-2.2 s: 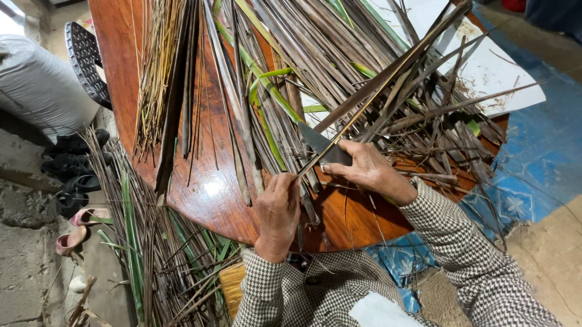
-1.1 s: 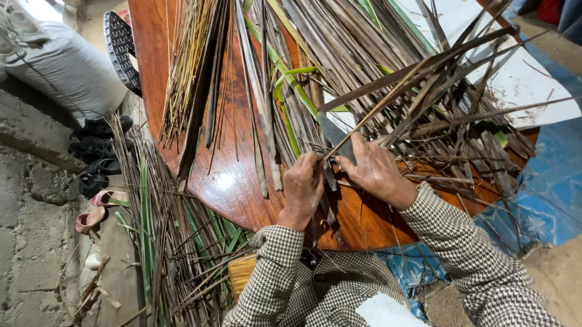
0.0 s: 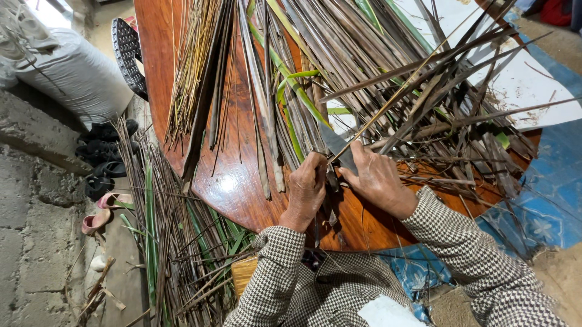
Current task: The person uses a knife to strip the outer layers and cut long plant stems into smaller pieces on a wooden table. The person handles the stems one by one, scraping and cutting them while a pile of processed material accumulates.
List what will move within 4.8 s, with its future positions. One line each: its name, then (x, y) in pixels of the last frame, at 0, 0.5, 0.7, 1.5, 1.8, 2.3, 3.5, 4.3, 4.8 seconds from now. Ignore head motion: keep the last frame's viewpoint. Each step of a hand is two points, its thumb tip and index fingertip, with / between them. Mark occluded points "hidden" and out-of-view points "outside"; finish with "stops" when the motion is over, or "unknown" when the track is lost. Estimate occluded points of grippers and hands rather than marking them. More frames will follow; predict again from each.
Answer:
knife with lime-green handle: (351, 164) (350, 171) (350, 171) (348, 175) (348, 177) (345, 177) (343, 181) (343, 181) (375, 183)
long thin tan plant stem: (400, 89) (403, 92) (403, 90) (407, 90) (408, 90) (405, 94) (411, 82) (402, 82) (386, 80)
left hand: (323, 164)/(326, 167) (324, 165)/(327, 168) (326, 167)/(330, 165) (327, 169)/(329, 166) (326, 168)/(327, 166) (333, 169)/(329, 164) (328, 172)/(328, 170) (327, 163)/(326, 160) (310, 151)/(313, 151)
right hand: (340, 173)/(353, 154) (338, 177)/(348, 160) (339, 178)/(348, 160) (338, 181)/(346, 163) (339, 181)/(344, 164) (338, 182)/(344, 166) (337, 191)/(336, 172) (336, 187)/(333, 164) (347, 158)/(348, 164)

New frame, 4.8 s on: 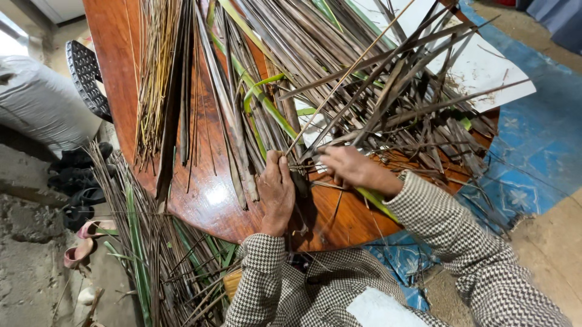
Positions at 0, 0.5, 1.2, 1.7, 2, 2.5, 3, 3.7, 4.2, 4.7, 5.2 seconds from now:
knife with lime-green handle: (350, 179) (355, 157) (330, 153) (334, 155) (335, 154) (334, 154) (336, 156) (338, 159) (334, 165) (339, 168) (338, 169)
long thin tan plant stem: (344, 79) (318, 81) (333, 74) (347, 75) (347, 80) (339, 83) (339, 92) (343, 90) (351, 79) (358, 76) (357, 84)
left hand: (280, 157)/(284, 156) (276, 158)/(281, 154) (273, 159)/(280, 160) (273, 161)/(279, 169) (274, 161)/(277, 171) (271, 164)/(276, 174) (267, 164)/(268, 175) (279, 165)/(278, 171) (301, 143)/(301, 143) (302, 140)/(307, 148) (311, 137)/(313, 139)
right hand: (319, 158)/(322, 164) (352, 127)/(345, 122) (318, 123)/(310, 108) (322, 126)/(316, 113) (322, 123)/(318, 115) (318, 129)/(311, 120) (323, 129)/(316, 120) (320, 133)/(316, 123) (318, 139)/(312, 127) (323, 137)/(315, 128) (323, 141)/(315, 128)

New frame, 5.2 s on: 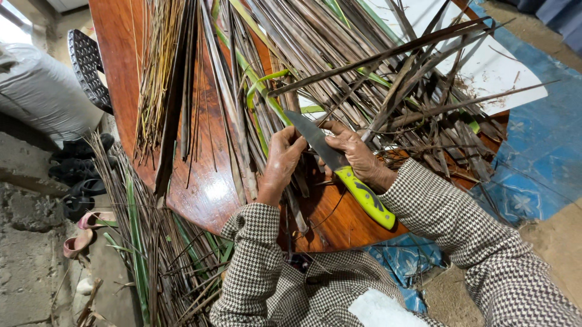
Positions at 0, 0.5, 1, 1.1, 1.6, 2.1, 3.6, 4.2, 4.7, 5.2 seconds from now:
knife with lime-green handle: (340, 168) (344, 174) (347, 182) (348, 182) (344, 180) (343, 177) (349, 172) (343, 179) (364, 155) (342, 179)
long thin tan plant stem: (364, 82) (369, 82) (374, 88) (372, 89) (376, 94) (376, 93) (381, 84) (375, 86) (386, 97) (370, 88)
left hand: (315, 135)/(316, 137) (316, 139)/(316, 131) (300, 147)/(295, 150) (303, 146)/(295, 148) (301, 155)/(297, 152) (308, 149)/(308, 152) (310, 151)/(312, 153) (320, 147)/(321, 146) (315, 153)/(318, 155) (315, 147)/(317, 143)
right hand: (326, 139)/(319, 126) (326, 145)/(315, 133) (327, 156)/(316, 140) (327, 157)/(316, 140) (327, 154)/(322, 146) (326, 150)/(323, 143) (330, 140)/(328, 141) (321, 151)/(316, 143) (348, 124)/(346, 123) (322, 151)/(318, 144)

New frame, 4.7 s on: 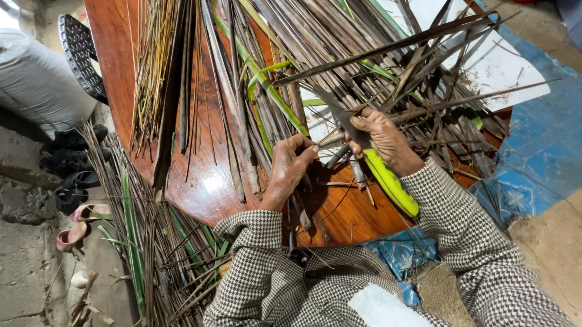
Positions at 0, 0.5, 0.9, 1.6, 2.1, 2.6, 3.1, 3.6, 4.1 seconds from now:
knife with lime-green handle: (366, 150) (344, 174) (347, 171) (368, 152) (361, 156) (345, 170) (358, 157) (361, 153) (344, 170)
long thin tan plant stem: (391, 91) (376, 81) (380, 80) (386, 88) (390, 91) (384, 84) (390, 87) stops
left hand: (317, 148)/(320, 150) (317, 142)/(319, 137) (314, 147)/(316, 137) (316, 146)/(313, 146) (312, 145)/(309, 146) (312, 146)/(313, 142) (314, 147)/(310, 148) stops
right hand: (351, 118)/(349, 118) (324, 145)/(321, 139) (325, 144)/(319, 136) (353, 121)/(349, 118) (345, 123)/(347, 124) (325, 144)/(322, 135) (343, 126)/(340, 125) (347, 122)/(349, 123) (323, 140)/(332, 139)

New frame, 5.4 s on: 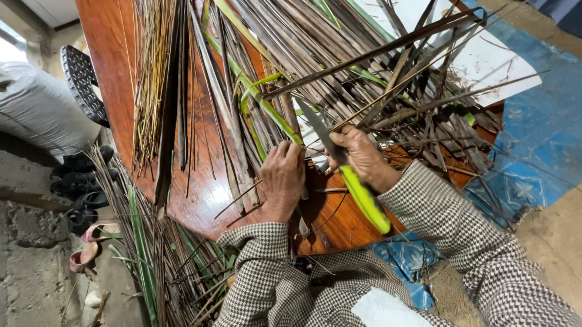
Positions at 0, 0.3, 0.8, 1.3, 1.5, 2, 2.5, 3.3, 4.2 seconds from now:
long thin tan plant stem: (375, 101) (372, 97) (365, 97) (367, 99) (367, 98) (366, 96) (366, 98) stops
left hand: (301, 150)/(299, 155) (310, 144)/(307, 148) (314, 142)/(311, 141) (313, 141)/(312, 139) (313, 142)/(311, 140) (311, 142)/(310, 141) stops
right hand: (329, 134)/(334, 138) (329, 134)/(332, 136) (328, 137)/(329, 137) (327, 138)/(322, 136) (330, 138)/(326, 135) (329, 140)/(319, 135) stops

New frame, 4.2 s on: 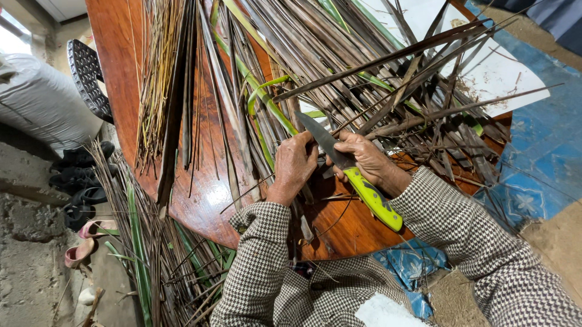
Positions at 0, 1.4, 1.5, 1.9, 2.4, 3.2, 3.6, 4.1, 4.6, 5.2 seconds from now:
knife with lime-green handle: (348, 168) (348, 169) (348, 170) (349, 170) (349, 170) (349, 169) (351, 172) (353, 169) (367, 155) (352, 179)
long thin tan plant stem: (371, 106) (372, 106) (372, 106) (372, 107) (372, 107) (372, 107) (380, 107) (375, 107) (348, 132) (346, 131)
left hand: (318, 148)/(315, 149) (316, 148)/(313, 149) (317, 149)/(314, 149) (316, 149)/(313, 150) (317, 149)/(313, 150) (317, 148)/(315, 148) (321, 152)/(318, 150) (313, 156)/(313, 157) (290, 179)/(291, 179) (315, 170)/(316, 170)
right hand: (333, 145)/(326, 142) (332, 146)/(324, 141) (332, 146)/(325, 142) (334, 147)/(324, 141) (334, 147)/(324, 142) (333, 146)/(325, 141) (335, 148)/(331, 146) (335, 146)/(331, 145) (352, 132)/(348, 130) (333, 160)/(329, 157)

